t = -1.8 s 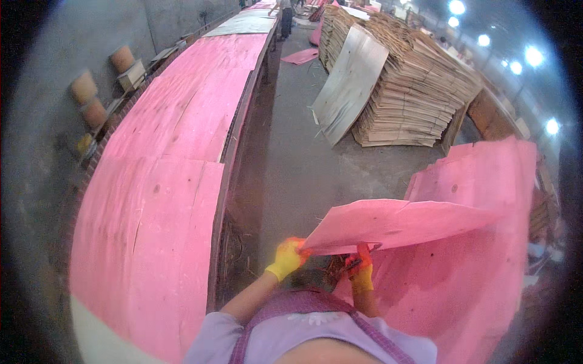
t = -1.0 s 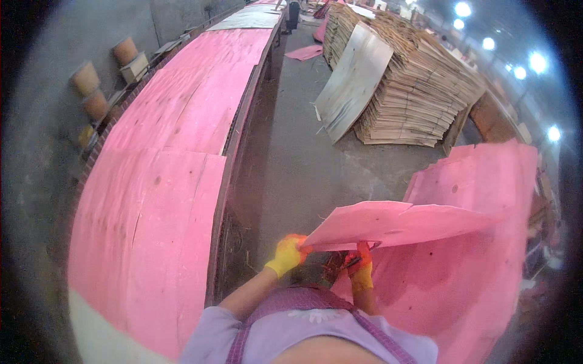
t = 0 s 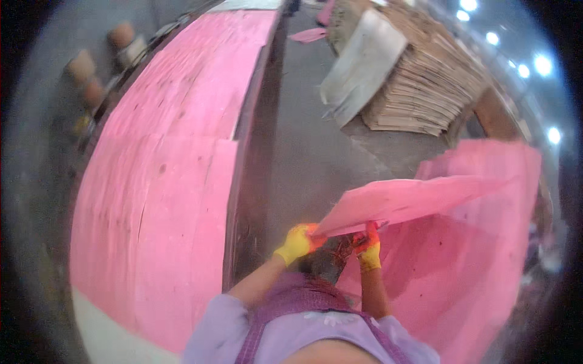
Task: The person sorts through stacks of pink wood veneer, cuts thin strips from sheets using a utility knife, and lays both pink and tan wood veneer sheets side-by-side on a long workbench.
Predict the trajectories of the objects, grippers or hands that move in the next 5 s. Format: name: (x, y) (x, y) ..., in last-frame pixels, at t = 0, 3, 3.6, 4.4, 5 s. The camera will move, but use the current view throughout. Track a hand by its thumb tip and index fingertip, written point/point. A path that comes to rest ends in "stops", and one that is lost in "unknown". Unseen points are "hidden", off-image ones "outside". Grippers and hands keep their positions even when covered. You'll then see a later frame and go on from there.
pink veneer sheet: (405, 200) (128, 360) (124, 327) (133, 328) (133, 334)
utility knife: (366, 236) (167, 349) (121, 337) (154, 339) outside
left hand: (325, 239)/(326, 231) outside outside outside outside
right hand: (372, 224)/(369, 223) (155, 337)/(161, 336) (116, 338)/(120, 336) (144, 333)/(147, 332) outside

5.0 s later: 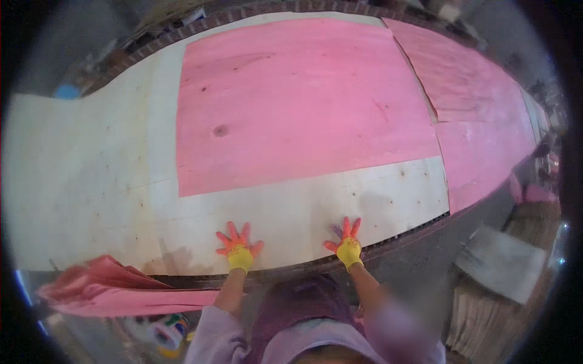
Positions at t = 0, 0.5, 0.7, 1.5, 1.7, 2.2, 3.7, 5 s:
pink veneer sheet: (301, 100) (301, 100) (301, 100) (301, 100) (301, 100) (317, 97) (342, 75) (335, 77)
utility knife: (340, 234) (346, 213) (357, 224) (396, 263) (401, 229) (409, 170) (422, 119) (413, 148)
left hand: (261, 245)/(244, 224) (247, 232)/(238, 211) (299, 260)/(299, 239) (341, 249)/(342, 228) (309, 206)/(298, 194) (260, 149)/(263, 149) (275, 139)/(272, 135) (283, 157)/(278, 152)
right hand: (330, 242)/(352, 216) (332, 223)/(339, 211) (330, 278)/(336, 267) (389, 268)/(389, 261) (389, 239)/(387, 231) (411, 157)/(402, 155) (419, 109)/(421, 113) (413, 136)/(413, 139)

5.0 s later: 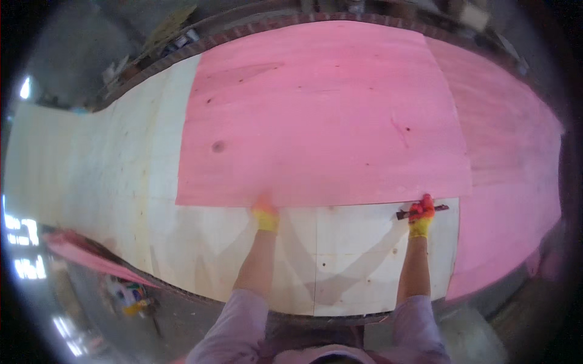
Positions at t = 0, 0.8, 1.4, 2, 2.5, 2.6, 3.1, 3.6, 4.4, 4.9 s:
pink veneer sheet: (319, 114) (268, 113) stops
utility knife: (422, 211) (340, 284) (311, 264) (282, 254) (263, 324) (253, 345) outside outside outside hidden
left hand: (262, 196)/(260, 188) (238, 274)/(220, 258) (199, 317)/(186, 308) outside unknown
right hand: (426, 195)/(425, 199) (331, 290)/(347, 265) (307, 277)/(305, 254) (284, 263)/(286, 255) (267, 328)/(267, 322) (257, 349)/(258, 344) outside outside outside unknown

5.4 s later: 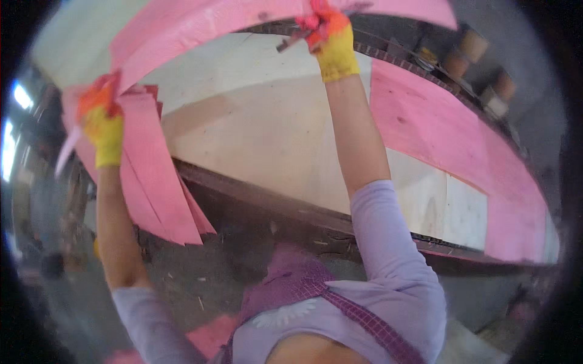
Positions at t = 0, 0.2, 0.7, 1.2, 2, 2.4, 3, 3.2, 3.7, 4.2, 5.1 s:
pink veneer sheet: (237, 14) (288, 47) (287, 89) (299, 65) (315, 90) (309, 86) (298, 81) (305, 84) (315, 96) (311, 88) (308, 78)
utility knife: (319, 27) (316, 81) (308, 144) (333, 71) (329, 137) (323, 136) (324, 134) (328, 132) (321, 131) (314, 126) (323, 193)
left hand: (124, 104)/(124, 83) (194, 84)/(193, 76) (226, 113)/(232, 116) (231, 54)/(229, 56) (247, 103)/(250, 104) (241, 100)/(244, 101) (237, 100)/(239, 100) (237, 100)/(240, 100) (236, 97)/(240, 101) (228, 103)/(230, 109) (248, 146)/(246, 130)
right hand: (326, 9)/(320, 9) (310, 70)/(309, 73) (307, 134)/(305, 137) (340, 58)/(340, 58) (329, 128)/(329, 130) (325, 129)/(326, 130) (325, 128)/(326, 130) (326, 128)/(328, 129) (322, 122)/(321, 127) (312, 118)/(311, 121) (315, 205)/(331, 184)

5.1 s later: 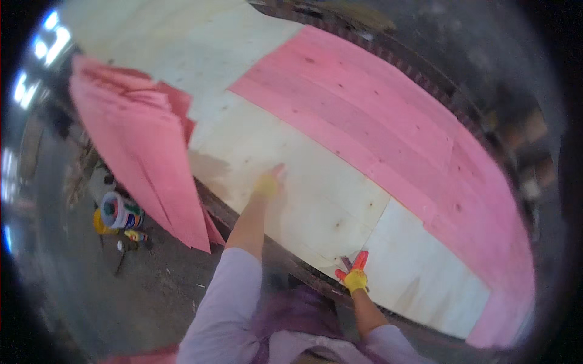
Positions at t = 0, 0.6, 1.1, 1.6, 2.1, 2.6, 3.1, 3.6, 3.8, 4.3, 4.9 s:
pink veneer sheet: hidden outside outside outside outside (180, 361) (200, 355) (165, 317) (137, 267) (440, 272) (398, 289)
utility knife: (349, 267) (351, 240) (344, 315) (341, 350) outside outside outside outside outside outside outside
left hand: (279, 195)/(281, 174) outside outside outside outside outside outside outside outside outside (343, 293)/(335, 281)
right hand: (337, 278)/(359, 258) (345, 248)/(354, 235) (336, 322)/(333, 318) (352, 343)/(353, 340) outside outside outside outside outside outside outside

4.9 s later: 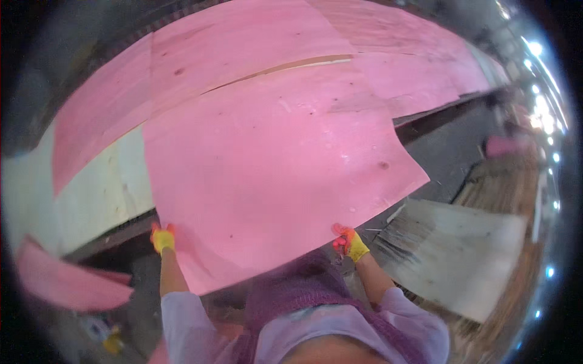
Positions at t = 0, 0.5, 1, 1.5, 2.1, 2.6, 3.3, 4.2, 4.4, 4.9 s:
pink veneer sheet: (269, 164) (277, 163) (266, 160) (262, 165) (261, 171) (265, 170) (262, 125) (261, 120) (254, 123) (258, 124)
utility knife: (344, 244) (344, 255) (351, 231) (356, 235) (356, 231) (348, 231) (320, 123) (329, 117) (331, 124) (237, 160)
left hand: (164, 232)/(150, 231) (161, 236)/(158, 234) (164, 229)/(161, 225) (170, 234)/(167, 229) (171, 236)/(169, 231) (169, 233)/(171, 230) (167, 150)/(166, 137) (161, 122)/(157, 116) (163, 118)/(161, 112) (170, 114)/(172, 105)
right hand: (332, 226)/(329, 229) (339, 221)/(334, 226) (346, 213)/(344, 214) (353, 216)/(353, 219) (355, 217)/(350, 216) (352, 214)/(348, 213) (318, 111)/(311, 108) (317, 126)/(330, 116) (318, 127)/(329, 122) (235, 169)/(244, 158)

